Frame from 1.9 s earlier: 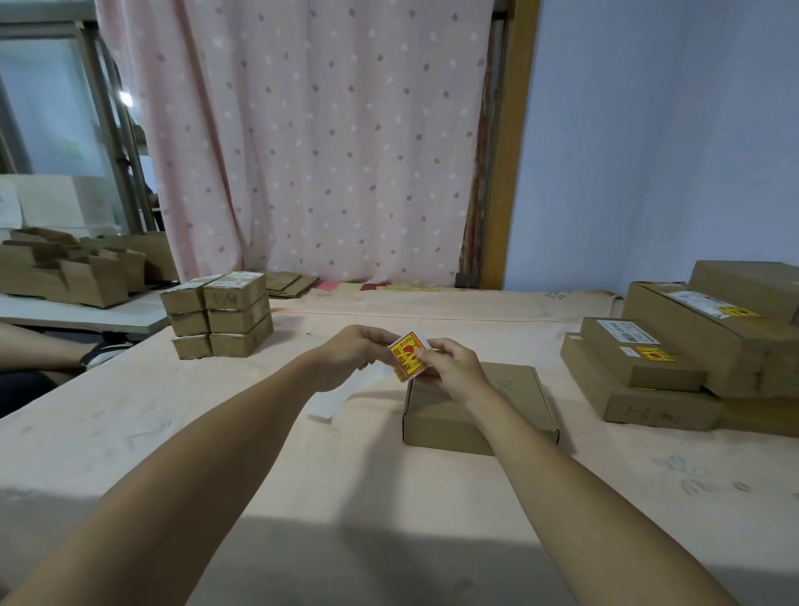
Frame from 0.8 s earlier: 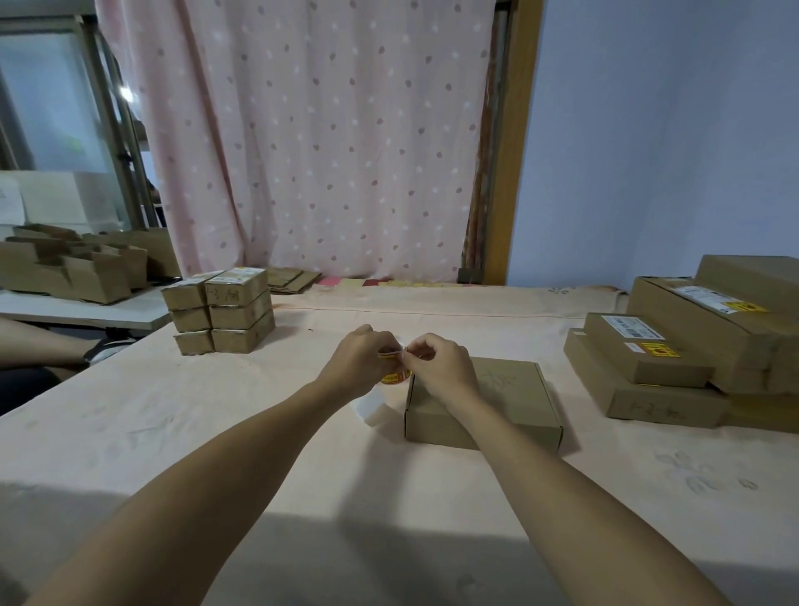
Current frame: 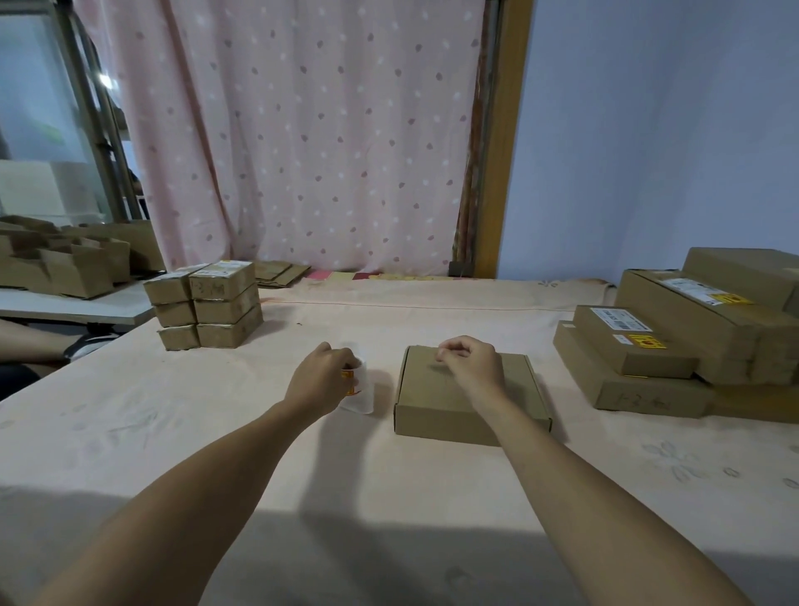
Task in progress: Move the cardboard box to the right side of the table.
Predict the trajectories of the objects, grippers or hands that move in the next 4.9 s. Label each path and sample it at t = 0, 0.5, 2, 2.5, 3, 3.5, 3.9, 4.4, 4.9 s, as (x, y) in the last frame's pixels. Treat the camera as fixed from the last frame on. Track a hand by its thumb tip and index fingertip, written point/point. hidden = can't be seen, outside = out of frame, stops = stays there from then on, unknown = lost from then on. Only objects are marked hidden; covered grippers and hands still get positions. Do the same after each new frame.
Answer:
plain flat cardboard box: (472, 392) (472, 392) (472, 392) (472, 392) (473, 397) (464, 403) (516, 351) (556, 335) (542, 345)
yellow fragile sticker: (425, 359) (449, 363) (514, 390) (517, 391) (515, 394) (503, 399) (540, 359) (561, 340) (540, 347)
left hand: (346, 373)/(356, 361) (372, 372)/(365, 365) (496, 387)/(498, 377) (504, 384)/(497, 378) (487, 389)/(489, 380) (470, 381)/(477, 380) (493, 346)/(477, 369) (513, 342)/(501, 348) (492, 346)/(488, 356)
right hand: (441, 354)/(438, 353) (461, 355)/(461, 356) (506, 378)/(529, 375) (521, 379)/(529, 375) (521, 384)/(523, 393) (512, 391)/(515, 403) (543, 363)/(550, 373) (629, 356)/(641, 366) (610, 364)/(638, 351)

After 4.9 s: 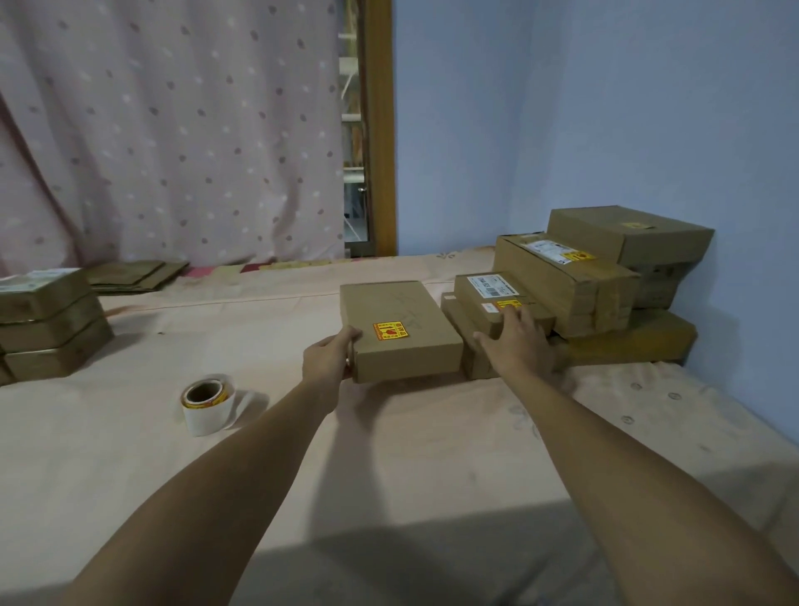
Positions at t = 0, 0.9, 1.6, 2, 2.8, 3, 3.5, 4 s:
plain flat cardboard box: (398, 326) (425, 318) (439, 306) (468, 309) (463, 307) (448, 300) stops
slim cardboard box with white label: (501, 301) (489, 278) (481, 276) (507, 277) stops
yellow fragile sticker: (391, 330) (417, 316) (449, 306) (479, 306) (481, 303) (480, 305) stops
left hand: (359, 333)/(360, 342) (383, 312)/(379, 321) (420, 309)/(412, 314) (451, 305)/(451, 316) (442, 309)/(437, 322) (408, 304)/(398, 312) (123, 319)/(112, 318) outside
right hand: (477, 333)/(503, 316) (507, 278)/(508, 288) (462, 292)/(466, 290) (490, 299)/(495, 286) (485, 304)/(492, 285) (448, 297)/(451, 282) (206, 299)/(234, 280) (28, 299)/(81, 297)

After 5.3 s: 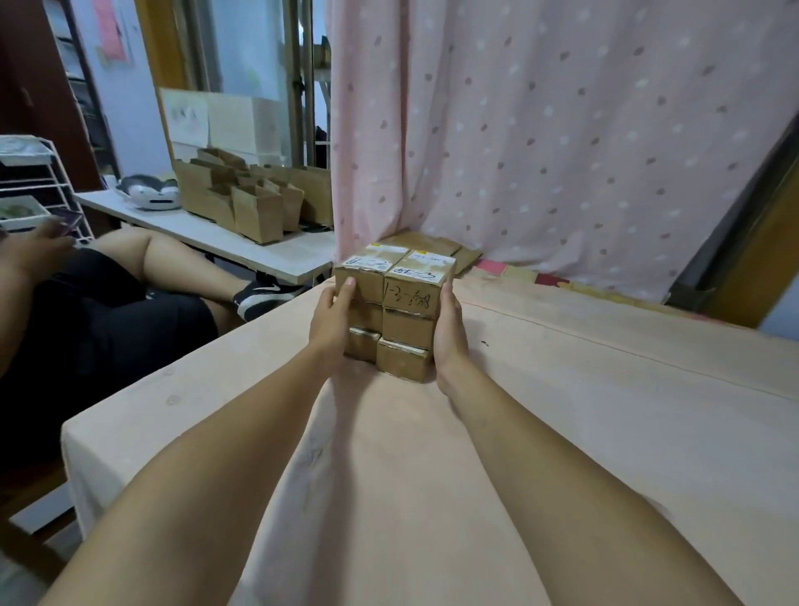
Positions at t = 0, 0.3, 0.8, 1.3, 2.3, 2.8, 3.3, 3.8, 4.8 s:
roll of yellow stickers: (624, 534) (624, 534) (624, 534) (624, 534) (624, 534) (624, 534) (624, 534) (634, 542) (783, 588)
small taped cardboard box with handwriting: (418, 282) (464, 312) (491, 325) (504, 326) outside outside outside outside outside
small taped cardboard box with yellow label: (411, 326) (453, 363) (482, 380) (510, 384) stops
stack of small cardboard boxes: (367, 314) (401, 342) (419, 353) (419, 345) stops
left hand: (354, 279)/(358, 292) (390, 306)/(391, 317) (398, 304)/(395, 310) (476, 332)/(472, 350) outside outside outside (593, 570)/(639, 532) outside
right hand: (446, 281)/(432, 286) (496, 319)/(471, 319) (538, 327)/(504, 326) (525, 347)/(519, 348) outside outside outside outside outside

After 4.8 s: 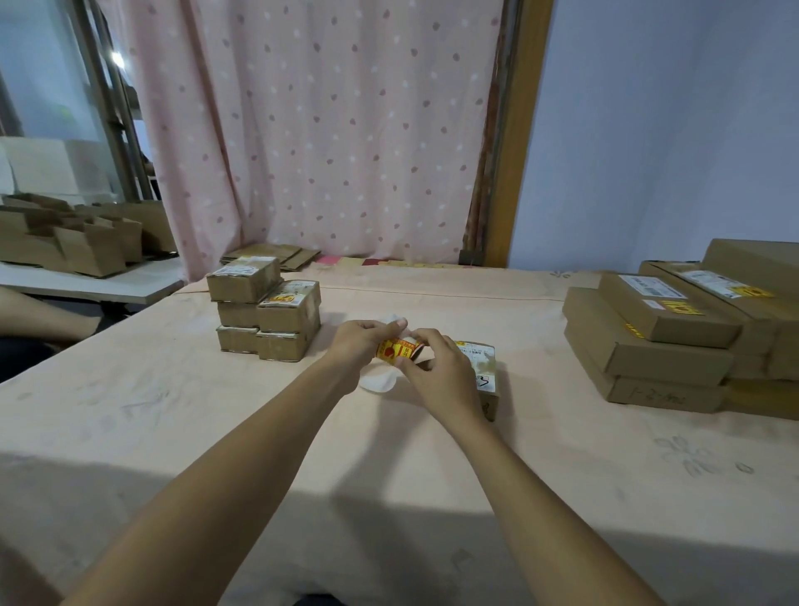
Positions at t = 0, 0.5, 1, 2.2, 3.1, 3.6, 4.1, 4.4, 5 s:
roll of yellow stickers: (397, 350) (410, 345) (401, 342) (382, 383) (385, 389) stops
yellow fragile sticker: hidden (415, 340) (410, 343) (448, 345) (493, 369) (477, 361) (477, 362) (479, 364) (482, 369)
left hand: (410, 320)/(400, 340) (409, 363)/(413, 349) (407, 356)/(412, 346) (386, 378)/(373, 383) (472, 359)/(473, 362) (474, 363)/(471, 353) (464, 363)/(468, 344) (463, 365)/(469, 345) (482, 365)/(481, 362)
right hand: (399, 356)/(410, 335) (428, 339)/(429, 339) (401, 352)/(406, 337) (464, 347)/(459, 348) (499, 360)/(502, 351) (487, 360)/(490, 349) (496, 368)/(495, 357) (496, 365)/(495, 355) (483, 369)/(491, 357)

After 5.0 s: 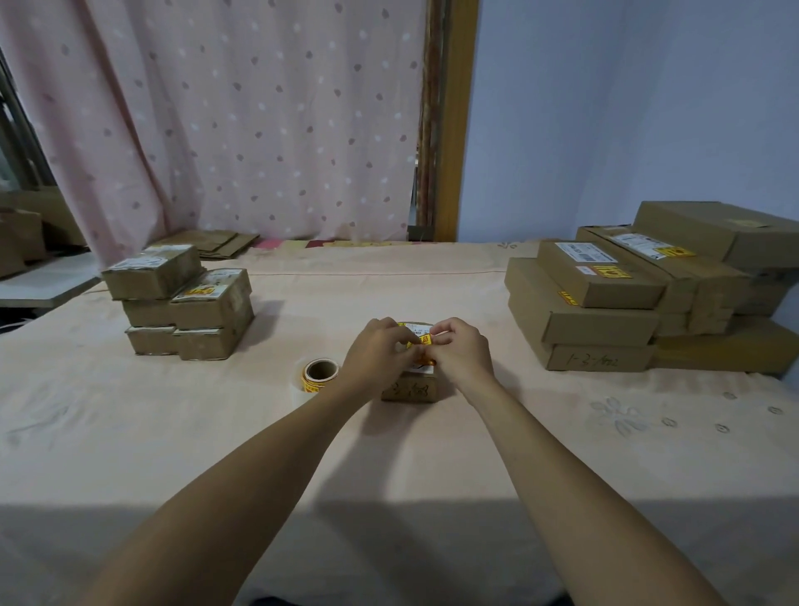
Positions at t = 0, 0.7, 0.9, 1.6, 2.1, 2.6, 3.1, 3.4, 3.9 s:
small taped cardboard box with handwriting: (411, 367) (411, 367) (411, 364) (484, 341) (502, 331) (496, 329) stops
yellow fragile sticker: (423, 349) (420, 354) (420, 354) (487, 336) (505, 325) stops
left hand: (420, 345)/(419, 342) (407, 350)/(413, 341) (405, 350)/(408, 341) (479, 349)/(471, 346) (497, 337)/(488, 333) (493, 338)/(485, 333) (464, 319)/(450, 311) (365, 287)/(357, 279) (165, 310)/(167, 314)
right hand: (422, 350)/(430, 336) (426, 351)/(425, 346) (433, 352)/(425, 346) (498, 372)/(512, 356) (505, 373)/(517, 351) (500, 376)/(511, 356) (486, 375)/(484, 361) (405, 319)/(415, 298) (228, 314)/(250, 301)

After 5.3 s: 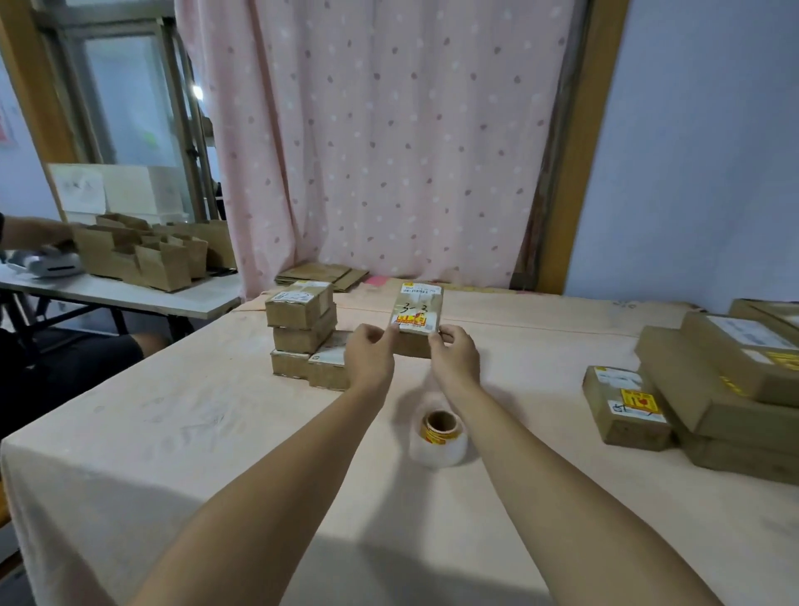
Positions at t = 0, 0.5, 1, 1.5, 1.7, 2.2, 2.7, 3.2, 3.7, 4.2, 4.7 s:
roll of yellow stickers: (439, 437) (439, 437) (439, 437) (439, 437) (442, 436) (436, 427) (441, 401) (450, 396) (436, 392) (443, 391) (467, 392)
small taped cardboard box with yellow label: (416, 317) (543, 398) (554, 433) (561, 443) stops
left hand: (392, 321)/(387, 336) (518, 394)/(508, 394) (526, 430)/(514, 431) (456, 409)/(465, 418) (449, 429)/(436, 439) (446, 429)/(430, 433) (459, 380)/(430, 406) (461, 402)/(460, 406) (455, 398)/(444, 397) (447, 378)/(433, 386) (463, 410)/(463, 401)
right hand: (436, 331)/(439, 327) (553, 394)/(560, 405) (561, 428)/(567, 442) (523, 406)/(519, 403) (492, 413)/(491, 413) (478, 423)/(477, 418) (463, 398)/(469, 403) (494, 388)/(491, 400) (499, 374)/(515, 367) (457, 401)/(485, 379) (488, 375)/(501, 386)

